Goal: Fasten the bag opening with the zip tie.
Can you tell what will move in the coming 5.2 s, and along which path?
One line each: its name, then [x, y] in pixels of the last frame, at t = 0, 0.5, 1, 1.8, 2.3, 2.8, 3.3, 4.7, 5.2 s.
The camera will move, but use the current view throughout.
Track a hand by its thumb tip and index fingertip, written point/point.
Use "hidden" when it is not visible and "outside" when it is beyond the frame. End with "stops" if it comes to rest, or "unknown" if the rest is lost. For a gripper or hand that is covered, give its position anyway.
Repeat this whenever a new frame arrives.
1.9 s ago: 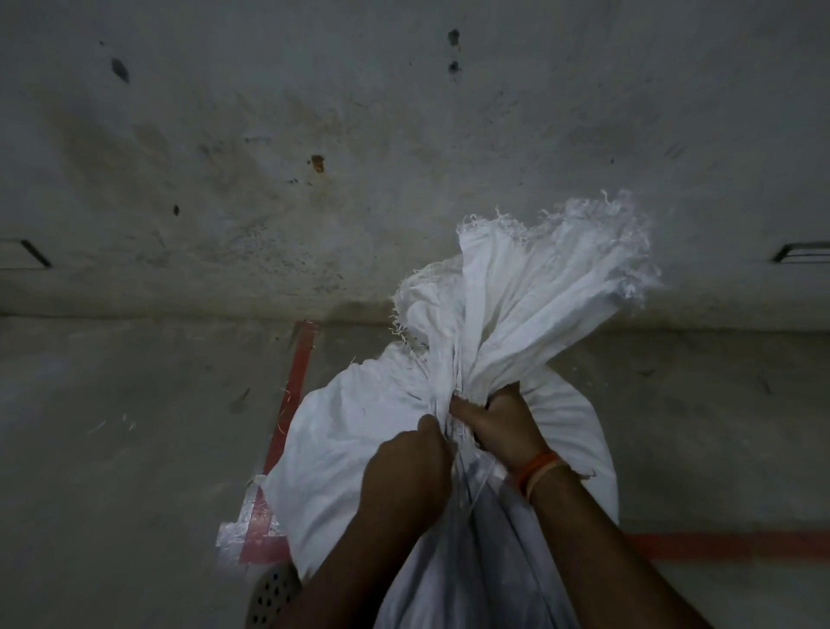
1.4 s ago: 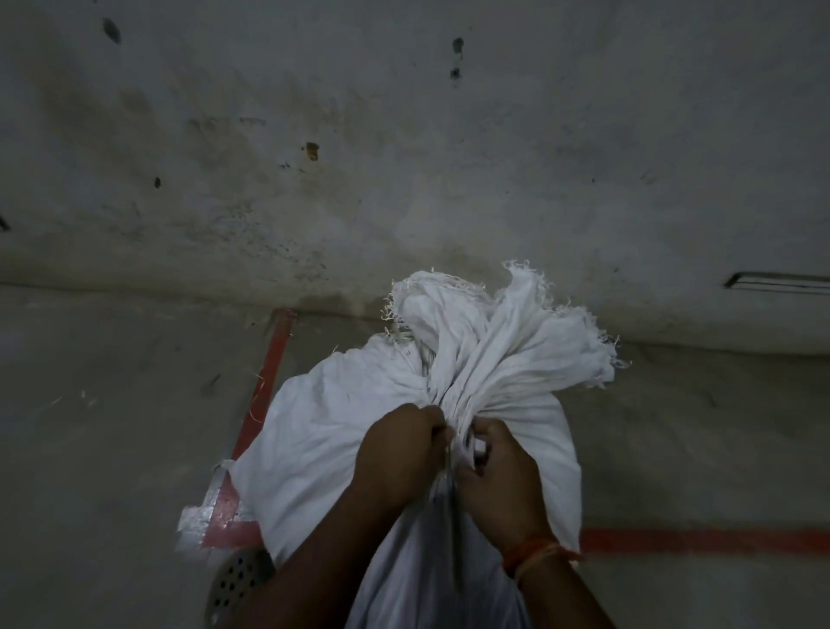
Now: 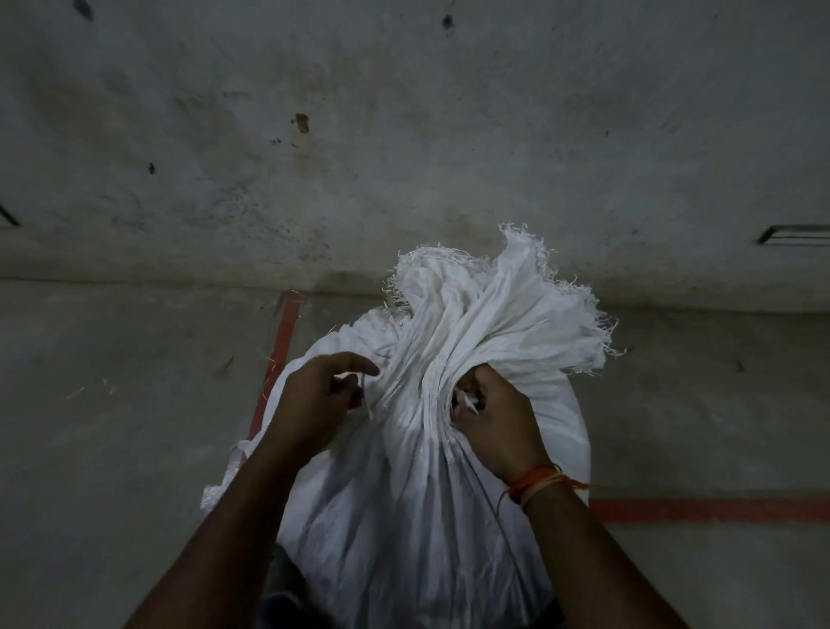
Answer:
white zip tie with tag: [462, 402] [439, 410] [462, 400] [453, 403] [460, 404] [462, 398] [464, 399] [440, 401] [423, 402]
left hand: [349, 378]/[377, 374] [437, 427]/[431, 403] [450, 404]/[429, 389] [422, 396]/[443, 400] [458, 401]/[453, 407] [435, 394]/[399, 416] [441, 394]/[406, 417] [426, 368]/[399, 378] [417, 400]/[406, 400]
right hand: [461, 407]/[452, 389] [448, 410]/[454, 403] [462, 401]/[460, 400] [452, 406]/[452, 392] [464, 396]/[452, 398] [472, 392]/[464, 385] [473, 394]/[462, 384] [458, 403]/[454, 406] [465, 427]/[461, 434]

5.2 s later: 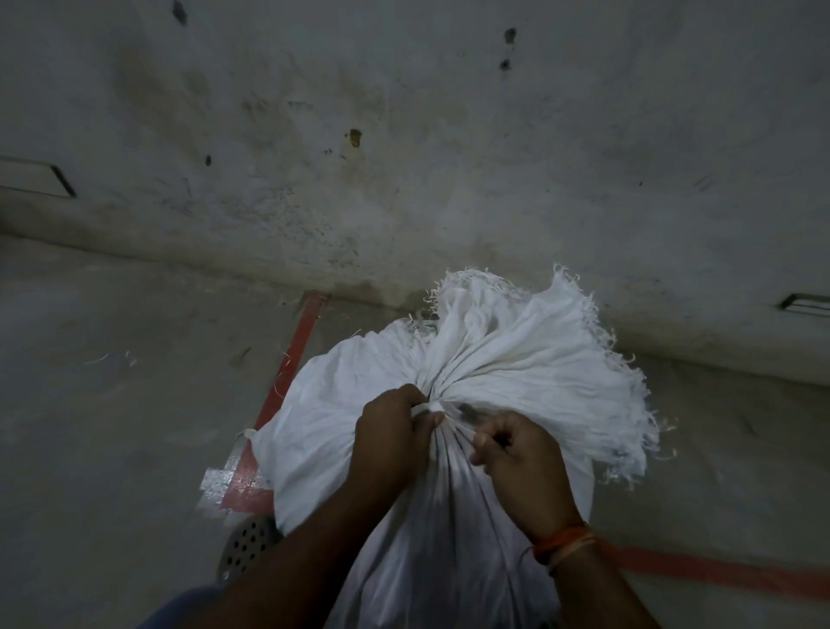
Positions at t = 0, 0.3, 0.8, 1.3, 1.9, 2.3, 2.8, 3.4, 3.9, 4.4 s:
white woven sack: [441, 469] [448, 468] [441, 463] [444, 464] [443, 461] stops
white zip tie with tag: [444, 411] [454, 405] [442, 393] [451, 404] [453, 398] stops
left hand: [437, 408]/[427, 407] [448, 402]/[438, 394] [442, 395]/[439, 384] [437, 394]/[442, 397] [437, 387]/[437, 392] stops
right hand: [481, 440]/[478, 446] [503, 456]/[503, 465] [451, 430]/[441, 425] [467, 427]/[477, 431] [473, 423]/[480, 427] [474, 425]/[482, 427] [452, 414]/[467, 407] [455, 412]/[466, 421] [458, 404]/[470, 402] [461, 410]/[451, 381]

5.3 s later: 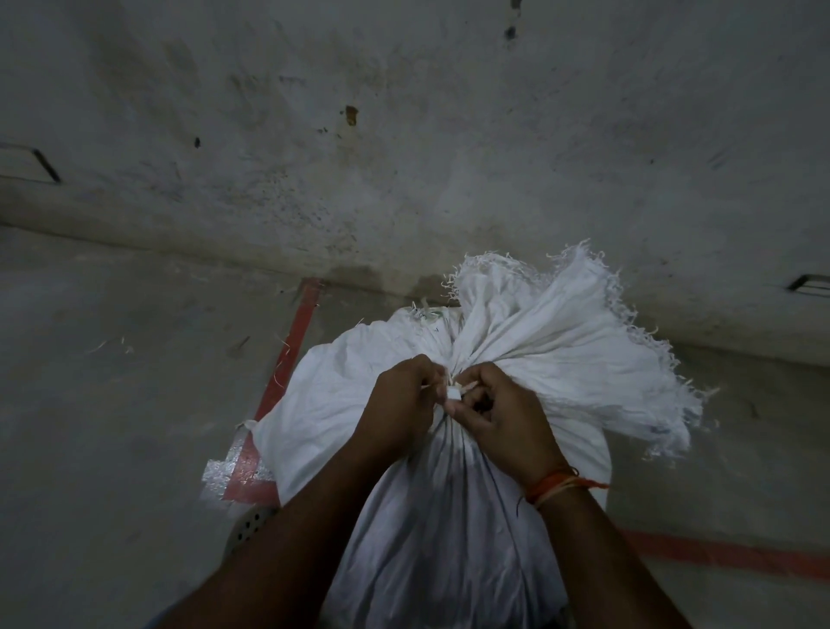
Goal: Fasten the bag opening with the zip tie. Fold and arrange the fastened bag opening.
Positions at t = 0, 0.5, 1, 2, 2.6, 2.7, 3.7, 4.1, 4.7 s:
white woven sack: [447, 451] [454, 433] [484, 388] [498, 393] [489, 402] [488, 403] [499, 419] [495, 423] [490, 421]
white zip tie with tag: [454, 390] [468, 395] [482, 388] [502, 402] [497, 406] [499, 407] [505, 411] [503, 419] [501, 411]
left hand: [438, 385]/[438, 391] [472, 359]/[445, 339] [557, 223]/[535, 207] [572, 142]/[557, 146] [531, 156]/[512, 193] [550, 129]/[478, 162] [539, 303]/[523, 242] [544, 323]/[537, 281] [552, 302]/[550, 228]
right hand: [447, 405]/[461, 391] [530, 341]/[531, 353] [563, 211]/[532, 223] [571, 161]/[548, 173] [551, 192]/[537, 192] [562, 203]/[547, 205] [571, 245]/[578, 155] [585, 286]/[591, 290] [554, 225]/[543, 250]

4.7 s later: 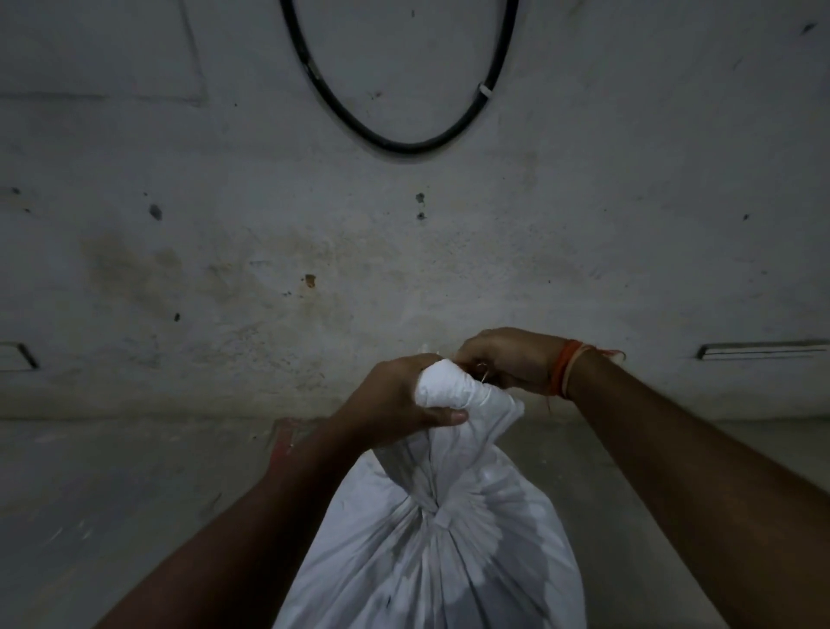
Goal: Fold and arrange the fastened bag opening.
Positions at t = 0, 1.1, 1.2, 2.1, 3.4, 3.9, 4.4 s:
white woven sack: [438, 529] [435, 541] [435, 545] [447, 535] [411, 556] [418, 555] [423, 517]
white zip tie with tag: [441, 517] [451, 525] [454, 527] [460, 526] [441, 536] [422, 580] [430, 481]
left hand: [465, 421]/[456, 365] [461, 485]/[429, 386] [457, 489]/[437, 395] [422, 436]/[431, 453] [414, 560]/[414, 479] [410, 576]/[390, 486] [410, 476]/[404, 476]
right hand: [455, 365]/[453, 383] [445, 397]/[451, 403] [443, 403]/[435, 409] [472, 444]/[456, 438] [434, 484]/[442, 512] [424, 587]/[443, 484] [461, 489]/[449, 470]

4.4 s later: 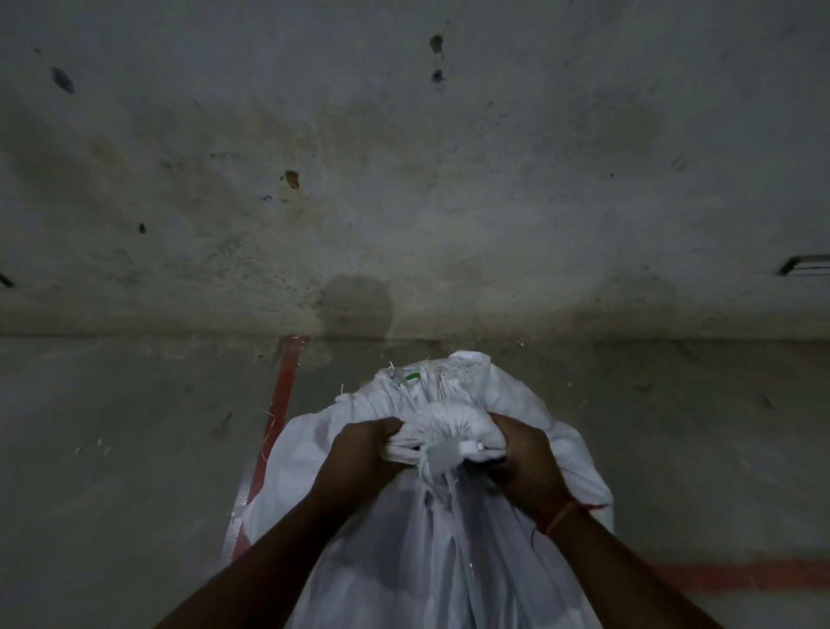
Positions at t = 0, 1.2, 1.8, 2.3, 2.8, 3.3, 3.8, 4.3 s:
white woven sack: [434, 499] hidden hidden hidden hidden outside outside outside
white zip tie with tag: [445, 455] hidden hidden hidden hidden outside outside outside

